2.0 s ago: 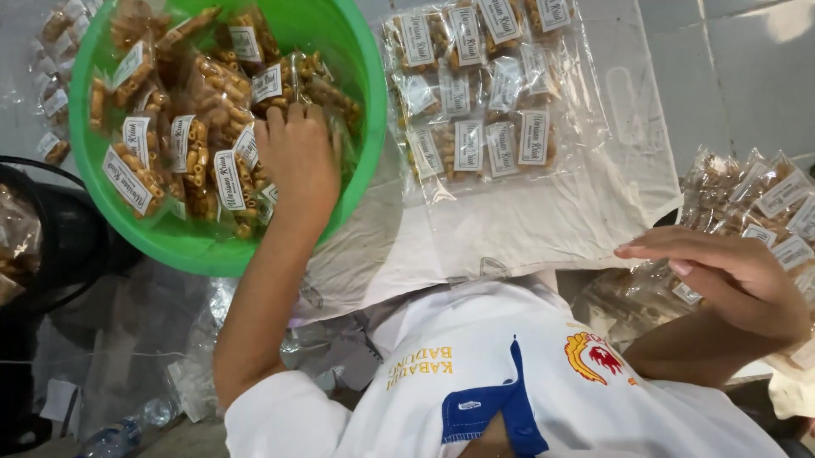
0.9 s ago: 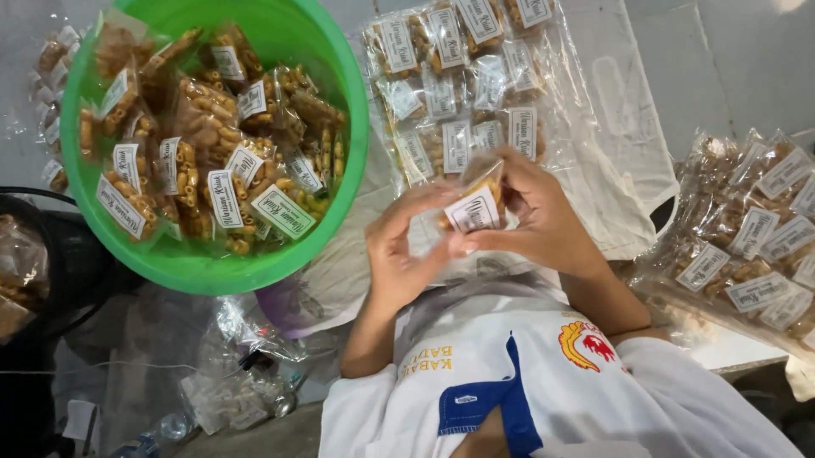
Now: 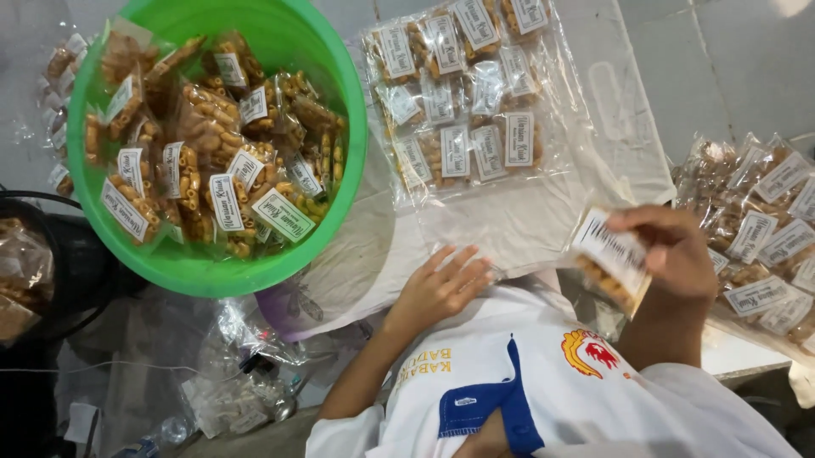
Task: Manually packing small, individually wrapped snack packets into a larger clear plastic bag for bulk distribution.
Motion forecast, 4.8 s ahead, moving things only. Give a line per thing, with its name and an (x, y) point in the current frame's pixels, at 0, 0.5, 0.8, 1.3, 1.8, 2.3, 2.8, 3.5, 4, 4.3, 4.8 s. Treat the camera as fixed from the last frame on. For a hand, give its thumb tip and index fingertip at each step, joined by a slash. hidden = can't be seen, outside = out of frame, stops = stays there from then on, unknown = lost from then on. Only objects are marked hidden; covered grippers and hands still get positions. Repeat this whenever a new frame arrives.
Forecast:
large clear plastic bag: (471, 134) (476, 131) (472, 130) (479, 122) (481, 118) (480, 126) stops
small labeled snack packet: (611, 257) (539, 282) (537, 271) (555, 242) (568, 264) (567, 310) (538, 223) (460, 153) (435, 135) (423, 127) (411, 105)
left hand: (477, 284)/(492, 272) (482, 247)/(486, 234) (501, 276)/(502, 233) (504, 280)/(497, 237) (491, 254)/(493, 242) (488, 225)/(488, 213) (505, 252)/(510, 237) (503, 264)/(509, 256) (505, 272)/(508, 258) (502, 274)/(509, 262) (498, 284)/(507, 267)
right hand: (650, 272)/(619, 229) (567, 305)/(528, 250) (564, 294)/(527, 238) (578, 268)/(550, 209) (592, 282)/(558, 227) (602, 312)/(551, 277) (553, 243)/(539, 195) (476, 180)/(489, 167) (450, 165)/(463, 148) (453, 166)/(447, 149) (430, 158)/(432, 107)

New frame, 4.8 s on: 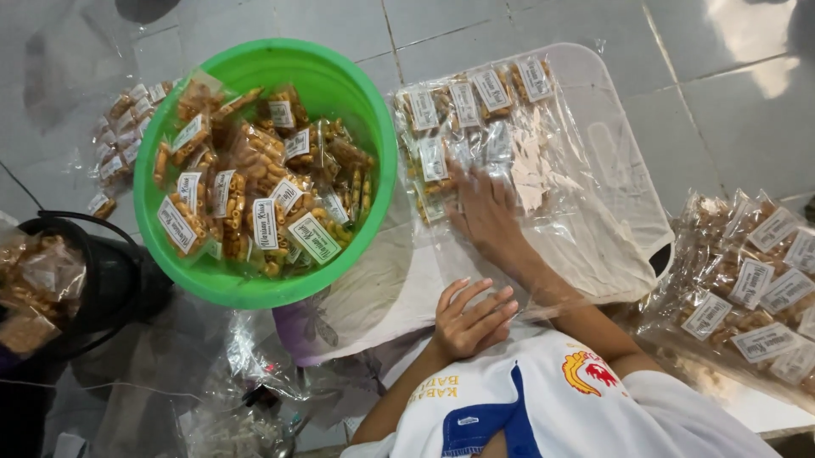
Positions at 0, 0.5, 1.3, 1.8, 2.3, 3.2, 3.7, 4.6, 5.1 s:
small labeled snack packet: (299, 145) (299, 145) (365, 171) (422, 194) (495, 260) (536, 354) (530, 331) (505, 225) (516, 208)
left hand: (509, 320)/(517, 304) (485, 337)/(495, 306) (319, 163)/(298, 162) (397, 220)/(387, 227) (481, 289)/(471, 266) (508, 299)/(508, 278) (498, 270)/(500, 258) (505, 304)/(511, 289) (505, 311)/(511, 296)
right hand: (448, 209)/(452, 168) (465, 257)/(463, 204) (651, 357)/(609, 337) (574, 288)/(511, 272) (504, 290)/(497, 267) (561, 354)/(533, 350) (563, 350)/(524, 320) (508, 245)/(531, 211) (508, 235)/(528, 214)

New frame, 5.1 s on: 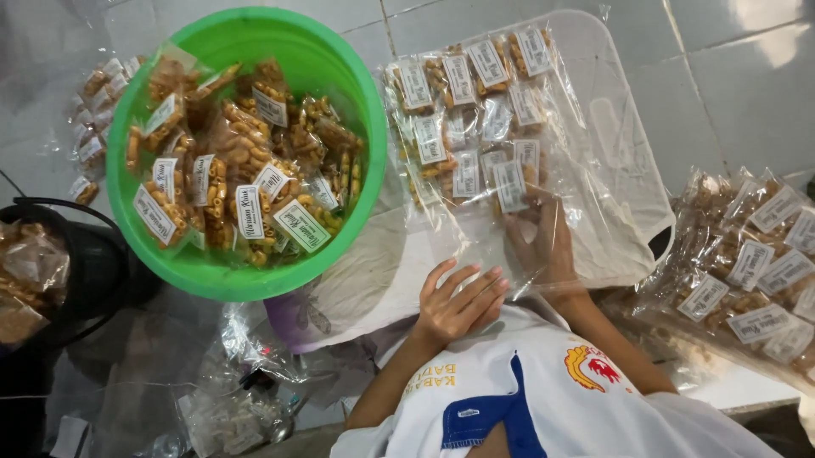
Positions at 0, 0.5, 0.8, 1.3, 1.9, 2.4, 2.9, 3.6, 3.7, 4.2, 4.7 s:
small labeled snack packet: (512, 187) (483, 151) (478, 149) (479, 142) (474, 134) stops
small labeled snack packet: (270, 102) (270, 102) (270, 102) (270, 102) (270, 102) (270, 102) (270, 102) hidden hidden hidden (325, 118)
left hand: (501, 295)/(507, 280) (499, 299)/(505, 284) (498, 299)/(504, 285) (498, 301)/(505, 286) (497, 299)/(505, 286) (497, 297)/(503, 284) (438, 293)/(446, 261) (289, 102)/(266, 103) (283, 107)/(267, 108) (280, 115)/(268, 112) (323, 160)/(318, 176)
right hand: (504, 214)/(526, 192) (476, 183)/(493, 152) (480, 195)/(488, 155) (484, 176)/(484, 173) (473, 165)/(470, 147) (475, 166)/(476, 154) (546, 319)/(521, 304) (641, 335)/(599, 318) (639, 332)/(597, 315) (627, 326)/(585, 305) (606, 308)/(569, 224)

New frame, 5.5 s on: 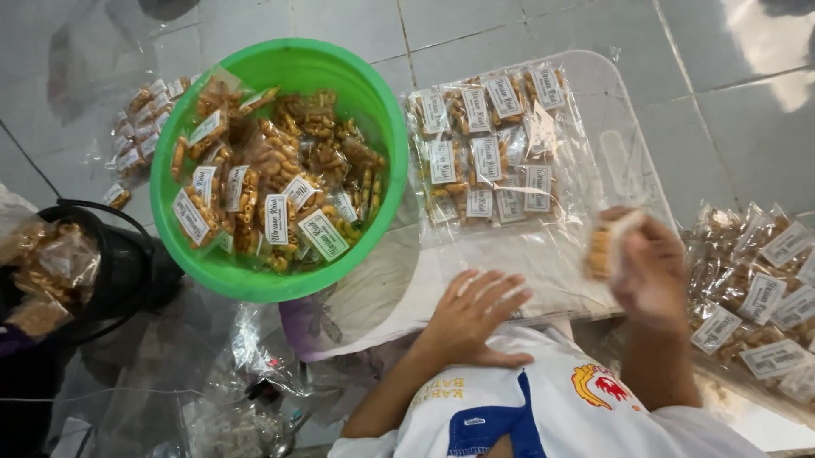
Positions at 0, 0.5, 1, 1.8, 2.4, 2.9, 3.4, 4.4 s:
small labeled snack packet: (611, 247) (538, 349) (521, 224) (515, 159) stops
small labeled snack packet: (312, 112) (312, 112) (312, 112) (312, 112) (312, 112) (312, 112) (363, 154) (479, 248)
left hand: (525, 360)/(524, 293) (519, 279)/(519, 268) (522, 309)/(523, 300) (515, 315)/(519, 304) (500, 318)/(498, 292) (386, 202)/(380, 188) (346, 131)/(315, 113) (464, 269)/(448, 240)
right hand: (626, 244)/(607, 216) (554, 346)/(521, 335) (508, 248)/(531, 221) (522, 179)/(540, 161) (539, 326)/(518, 286) (640, 383)/(605, 382) (599, 363)/(569, 357) (506, 303)/(514, 215)

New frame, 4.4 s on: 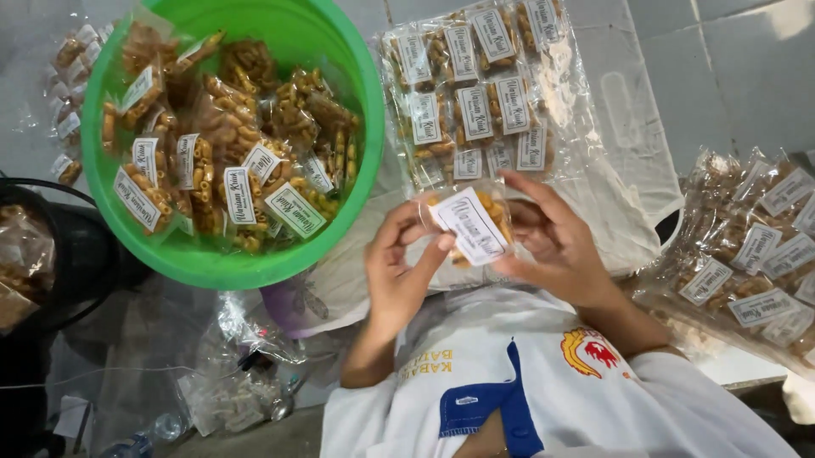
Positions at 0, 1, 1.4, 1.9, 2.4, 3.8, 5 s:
small labeled snack packet: (469, 225) (521, 206) (549, 340) (516, 237) (517, 140) (539, 89) (551, 92)
left hand: (452, 238)/(432, 205) (504, 294)/(506, 261) (496, 264)/(497, 252) (498, 272)/(501, 257) (499, 294)/(509, 283) stops
right hand: (500, 276)/(511, 169) (544, 218)/(541, 206) (597, 357)/(561, 334) (552, 277)/(530, 235) (499, 175)/(527, 138) (510, 130)/(534, 99) (492, 130)/(497, 127)

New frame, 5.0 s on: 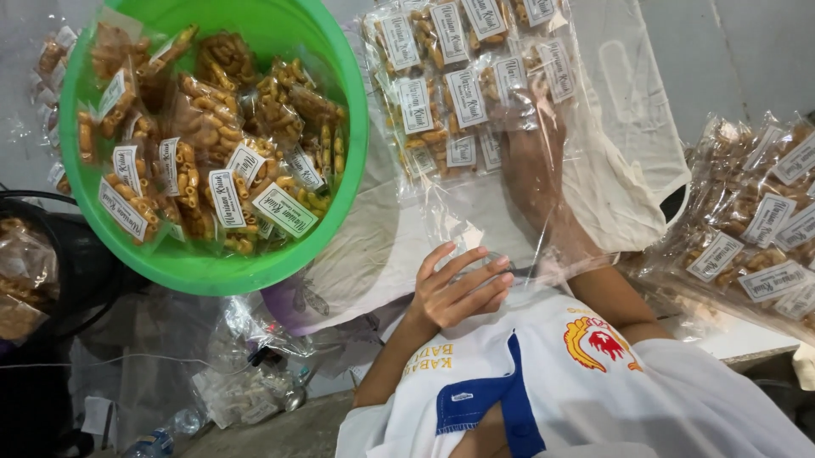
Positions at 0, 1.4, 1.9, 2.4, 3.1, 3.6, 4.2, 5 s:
small labeled snack packet: (284, 210) (284, 210) (284, 210) (284, 210) (284, 208) (425, 266) (638, 365) (471, 203)
left hand: (504, 290)/(514, 277) (506, 292)/(515, 279) (506, 292)/(517, 279) (483, 322)/(488, 277) (283, 208)/(269, 164) (407, 281)/(379, 252) (497, 279)/(503, 266) (497, 285)/(498, 273)
right hand: (490, 116)/(495, 111) (471, 167)/(460, 123) (495, 154)/(499, 147) (516, 216)/(522, 166) (659, 330)/(606, 297) (514, 325)/(494, 228) (639, 352)/(601, 326) (486, 217)/(499, 175)

